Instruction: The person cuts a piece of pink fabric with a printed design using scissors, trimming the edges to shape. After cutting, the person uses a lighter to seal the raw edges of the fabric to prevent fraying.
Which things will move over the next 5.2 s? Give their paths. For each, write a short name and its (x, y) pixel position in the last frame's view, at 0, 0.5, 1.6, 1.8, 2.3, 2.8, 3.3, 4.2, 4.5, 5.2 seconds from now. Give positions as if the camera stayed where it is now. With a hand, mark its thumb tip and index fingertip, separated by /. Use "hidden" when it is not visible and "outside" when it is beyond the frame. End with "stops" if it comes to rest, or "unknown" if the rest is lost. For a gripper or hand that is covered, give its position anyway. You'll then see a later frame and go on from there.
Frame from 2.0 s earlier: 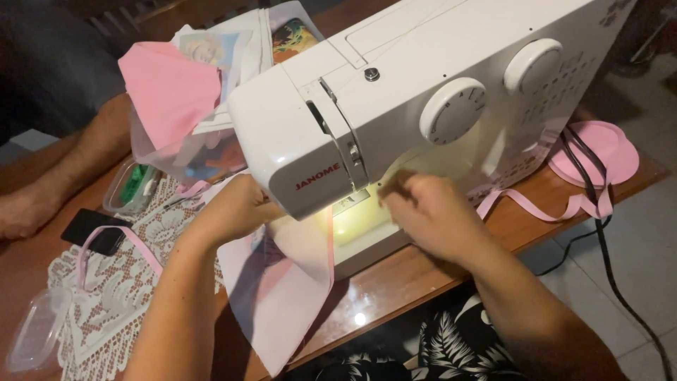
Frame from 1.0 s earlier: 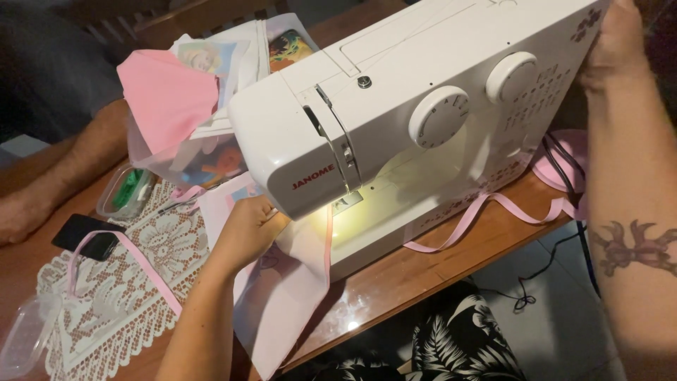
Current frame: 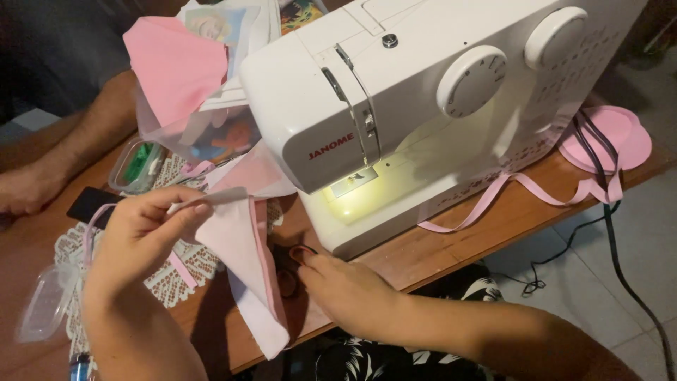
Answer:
pink fabric with printed cartoon design: (248, 243) (262, 267) (267, 247) (268, 249) (344, 308) (266, 355) (216, 295) (239, 289) (241, 294) (239, 300)
black-handled scissors: (288, 267) (347, 301) (378, 288) (391, 280) (533, 248) (316, 259) (81, 187) (350, 357) outside outside
left hand: (204, 208)/(208, 218) (246, 248)/(250, 259) (306, 310)/(320, 308) (343, 324)/(336, 325) (262, 339)/(266, 311) (197, 371)/(201, 340) (128, 334)/(139, 337) outside outside outside
right hand: (325, 292)/(299, 272) (364, 314)/(369, 307) (358, 343)/(361, 303) (363, 325)/(370, 312) (468, 293)/(474, 283) (349, 276)/(360, 277) (162, 175)/(150, 165) outside/(362, 375) outside outside

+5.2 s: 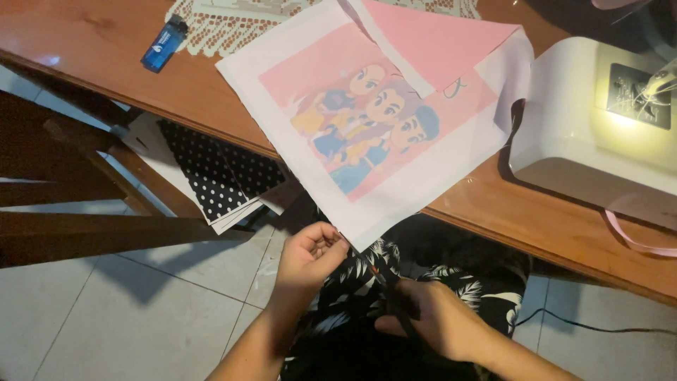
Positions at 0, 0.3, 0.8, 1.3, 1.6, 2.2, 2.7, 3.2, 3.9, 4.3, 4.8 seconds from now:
pink fabric with printed cartoon design: (376, 114) (375, 116) (376, 116) (379, 122) (377, 125) (380, 131) (382, 133) (384, 134) (385, 133) (386, 136) (391, 138)
black-handled scissors: (385, 284) (387, 285) (386, 285) (387, 281) (382, 277) (379, 274) (378, 268) (373, 264) (374, 264) (367, 259) (363, 258)
left hand: (347, 243)/(344, 249) (348, 244)/(346, 251) (348, 246)/(341, 257) (355, 255)/(348, 267) (357, 264)/(354, 270) (362, 267)/(360, 273) (368, 269)/(363, 272) (374, 274)/(365, 276) (335, 242)/(333, 252) (340, 251)/(338, 262) (343, 253)/(343, 259)
right hand: (377, 326)/(401, 317) (384, 328)/(397, 320) (387, 326)/(413, 327) (386, 321)/(388, 306) (377, 321)/(405, 308) (376, 316)/(406, 304) (372, 311)/(407, 299) (371, 310)/(408, 296) (368, 304)/(405, 304) (366, 301)/(399, 296) (363, 300)/(401, 291)

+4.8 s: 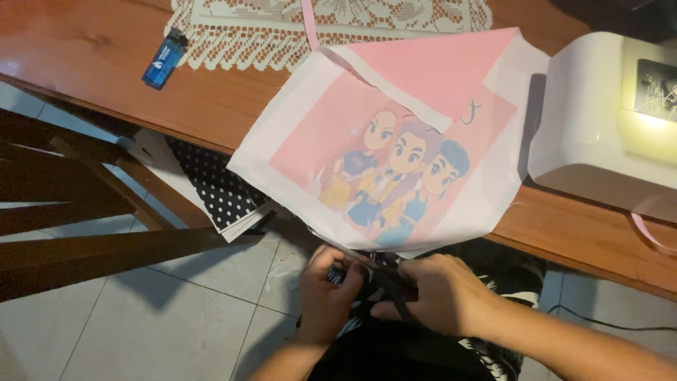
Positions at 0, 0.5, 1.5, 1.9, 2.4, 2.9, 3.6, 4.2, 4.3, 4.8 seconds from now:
pink fabric with printed cartoon design: (400, 145) (402, 146) (405, 150) (404, 153) (407, 154) (409, 154) (412, 154) (408, 153) (408, 152) (408, 138)
black-handled scissors: (376, 269) (365, 261) (350, 255) (343, 254) (337, 249) (331, 246) (313, 237) (300, 231) (299, 229) (395, 184)
left hand: (355, 264)/(355, 270) (360, 266)/(360, 269) (369, 276)/(364, 271) (369, 276)/(370, 267) (378, 282)/(374, 273) (381, 281)/(376, 269) (389, 285)/(380, 268) (374, 280)/(372, 251) (375, 280)/(373, 278) (259, 203)/(264, 203)
right hand: (377, 312)/(416, 302) (372, 309)/(404, 295) (355, 301)/(399, 289) (348, 306)/(392, 288) (343, 305)/(384, 287) (343, 292)/(384, 277) (315, 289)/(365, 268) (300, 279)/(335, 268) (307, 269)/(343, 258) (397, 223)/(441, 215)

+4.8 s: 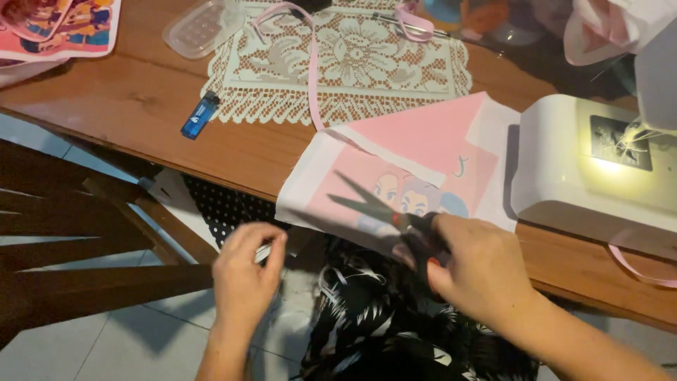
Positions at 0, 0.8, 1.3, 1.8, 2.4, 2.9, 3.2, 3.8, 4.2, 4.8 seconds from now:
pink fabric with printed cartoon design: (407, 180) (408, 176) (408, 170) (385, 163) (367, 154) (372, 161) (371, 169) (368, 164) stops
black-handled scissors: (398, 219) (428, 228) (403, 159) (371, 126) (399, 104) (461, 334) (452, 345) (421, 323) stops
short pink ribbon strip: (313, 32) (327, 11) (318, 14) (318, 14) (318, 14) hidden hidden hidden hidden hidden
left hand: (278, 237)/(282, 238) (395, 76)/(405, 34) (347, 147)/(346, 139) (326, 155)/(323, 131) (222, 173)/(228, 190) (370, 270)/(372, 283) (379, 285)/(378, 294) (381, 290)/(380, 290) (384, 289)/(382, 292) (380, 292)/(373, 301)
right hand: (401, 254)/(440, 247) (472, 255)/(471, 225) (430, 194)/(439, 166) (401, 156)/(402, 127) (394, 141)/(423, 103) outside/(462, 361) outside (424, 370)/(448, 356) (424, 371)/(446, 356) (426, 371)/(455, 365)

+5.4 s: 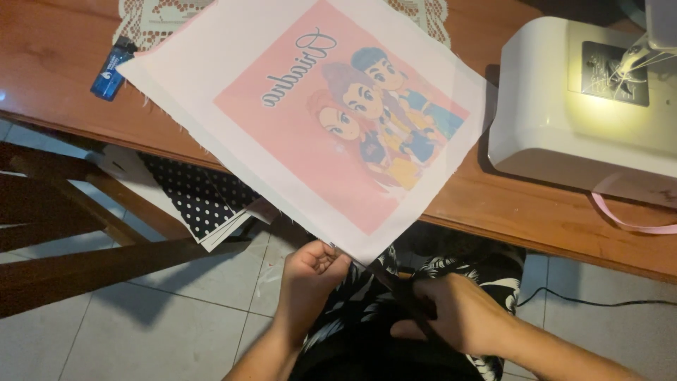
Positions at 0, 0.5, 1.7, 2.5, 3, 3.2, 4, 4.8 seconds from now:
pink fabric with printed cartoon design: (317, 111) (321, 114) (326, 121) (332, 120) (333, 124) (335, 125) (339, 133) (341, 135)
black-handled scissors: (387, 282) (387, 278) (377, 275) (376, 270) (373, 266) (370, 265) (359, 262) (356, 262)
left hand: (349, 259)/(342, 268) (352, 263)/(338, 277) (361, 270)/(362, 273) (371, 278)/(365, 282) (375, 285)/(367, 291) (377, 285)/(379, 286) (396, 295)/(387, 298) (329, 256)/(329, 266)
right hand: (393, 331)/(422, 323) (390, 327)/(404, 308) (386, 321)/(410, 312) (379, 314)/(422, 307) (379, 311)/(418, 300) (377, 315)/(418, 301) (369, 310)/(409, 295) (366, 313)/(408, 296)

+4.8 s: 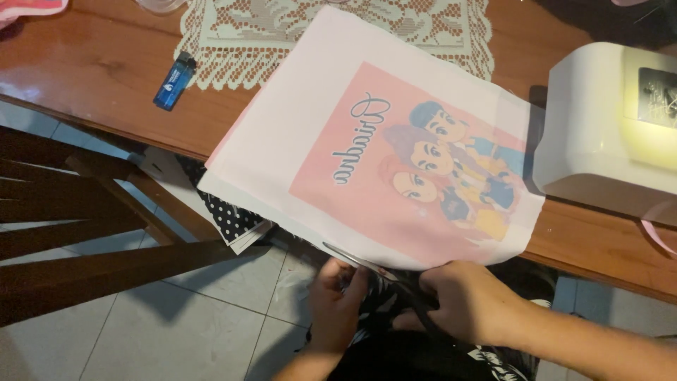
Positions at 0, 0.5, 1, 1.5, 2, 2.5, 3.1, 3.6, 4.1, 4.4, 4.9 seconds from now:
pink fabric with printed cartoon design: (383, 150) (382, 152) (384, 155) (384, 155) (384, 159) (386, 160) (387, 162) stops
black-handled scissors: (389, 275) (381, 272) (371, 268) (363, 265) (353, 262) (346, 261) (351, 262) (348, 262) (342, 259) (329, 257) (324, 254)
left hand: (362, 268)/(362, 277) (367, 269)/(370, 270) (370, 275)/(371, 269) (374, 275)/(375, 275) (387, 287)/(380, 274) (381, 290)/(378, 281) (305, 258)/(311, 255) (304, 253)/(308, 256) (310, 255)/(316, 259) (313, 258)/(318, 250) (317, 258)/(322, 257)
right hand: (398, 327)/(442, 313) (395, 322)/(440, 308) (387, 317)/(424, 304) (380, 314)/(419, 299) (363, 311)/(411, 297) (356, 312)/(395, 293) (366, 309)/(389, 289) (363, 307)/(388, 291) (354, 303)/(382, 285) (342, 310)/(378, 289) (333, 306)/(375, 284)

